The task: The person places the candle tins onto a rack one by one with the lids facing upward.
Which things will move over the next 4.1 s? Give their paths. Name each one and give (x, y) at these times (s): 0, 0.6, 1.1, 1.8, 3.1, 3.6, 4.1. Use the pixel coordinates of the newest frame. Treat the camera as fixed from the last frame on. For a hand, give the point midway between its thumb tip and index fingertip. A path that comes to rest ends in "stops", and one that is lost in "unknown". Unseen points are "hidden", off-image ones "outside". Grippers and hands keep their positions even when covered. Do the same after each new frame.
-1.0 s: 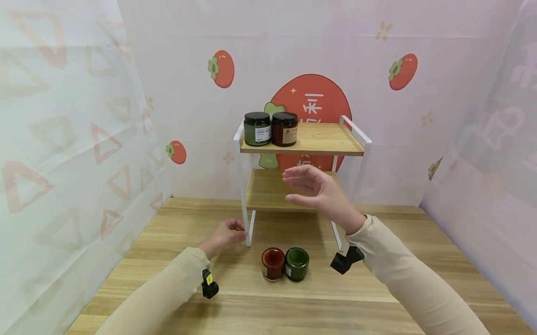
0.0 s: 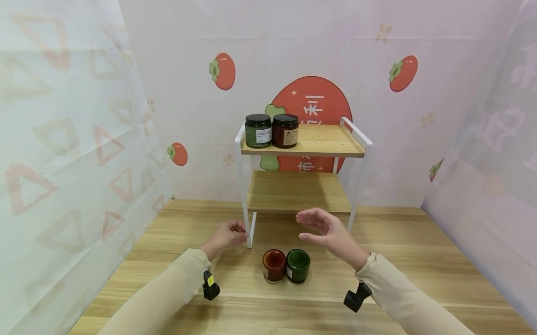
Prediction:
right hand: (299, 228) (303, 244) (303, 251) (301, 259) (300, 263) stops

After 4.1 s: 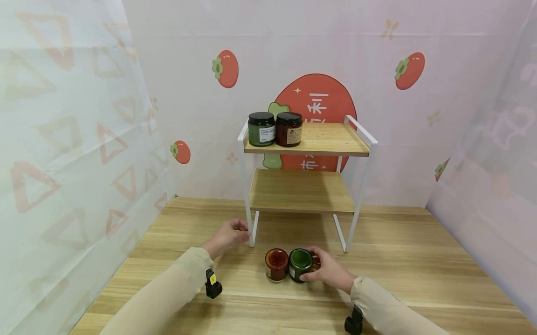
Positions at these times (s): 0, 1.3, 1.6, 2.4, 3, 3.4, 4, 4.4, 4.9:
green candle jar with black lid: (300, 265) (301, 265) (301, 266) (310, 240) (313, 240) (311, 241) (311, 238) (313, 234) (319, 219)
right hand: (301, 267) (302, 269) (301, 270) (310, 243) (312, 235) (311, 238) (312, 235) (314, 230) (322, 216)

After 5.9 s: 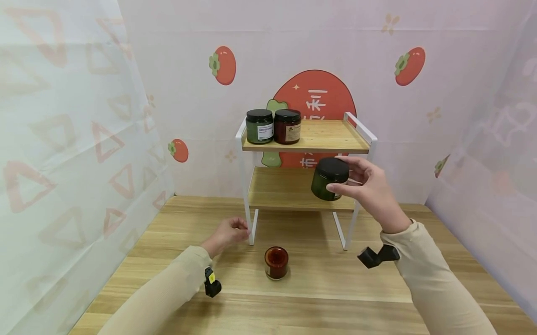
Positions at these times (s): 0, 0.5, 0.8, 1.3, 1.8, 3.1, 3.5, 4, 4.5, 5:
green candle jar with black lid: (330, 180) (331, 155) (326, 140) (318, 118) (320, 116) (316, 127) stops
right hand: (333, 172) (334, 148) (329, 131) (321, 109) (322, 108) (318, 116) stops

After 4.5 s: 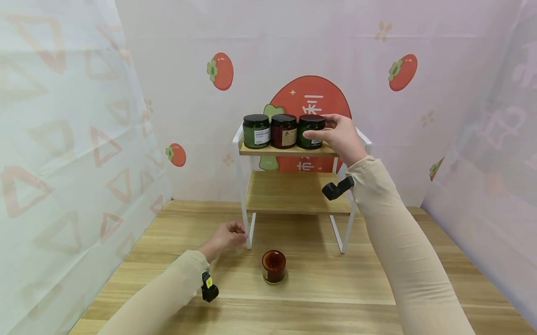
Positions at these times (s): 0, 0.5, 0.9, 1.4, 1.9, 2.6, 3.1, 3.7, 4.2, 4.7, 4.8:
right hand: (315, 123) (314, 122) (312, 118) (319, 118) (326, 119) (334, 128) (330, 150) (322, 183) (309, 208) (294, 228) (292, 231)

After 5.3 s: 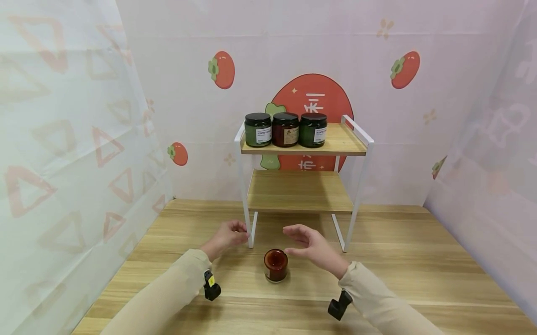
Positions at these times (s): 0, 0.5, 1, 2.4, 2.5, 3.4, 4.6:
right hand: (284, 242) (280, 254) (279, 260) (275, 263) (275, 263) (272, 265) (275, 270)

